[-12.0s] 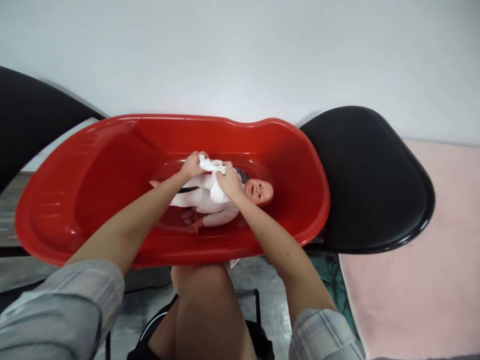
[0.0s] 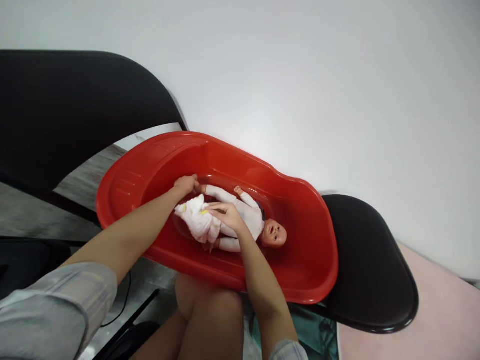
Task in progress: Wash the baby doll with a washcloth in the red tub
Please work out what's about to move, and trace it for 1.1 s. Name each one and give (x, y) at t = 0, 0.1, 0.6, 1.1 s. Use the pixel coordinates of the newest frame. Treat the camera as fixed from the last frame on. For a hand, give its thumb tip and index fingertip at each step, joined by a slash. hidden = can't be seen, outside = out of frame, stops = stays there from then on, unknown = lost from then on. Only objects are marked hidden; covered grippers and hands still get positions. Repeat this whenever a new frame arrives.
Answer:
white washcloth with yellow print: (199, 217) (207, 197) (241, 182) (243, 189)
left hand: (200, 185)/(198, 185) (203, 182)/(203, 178) (231, 188)/(234, 181) (231, 201)/(245, 182)
right hand: (207, 211)/(205, 210) (216, 203)/(214, 193) (226, 198)/(248, 176) (228, 196)/(256, 178)

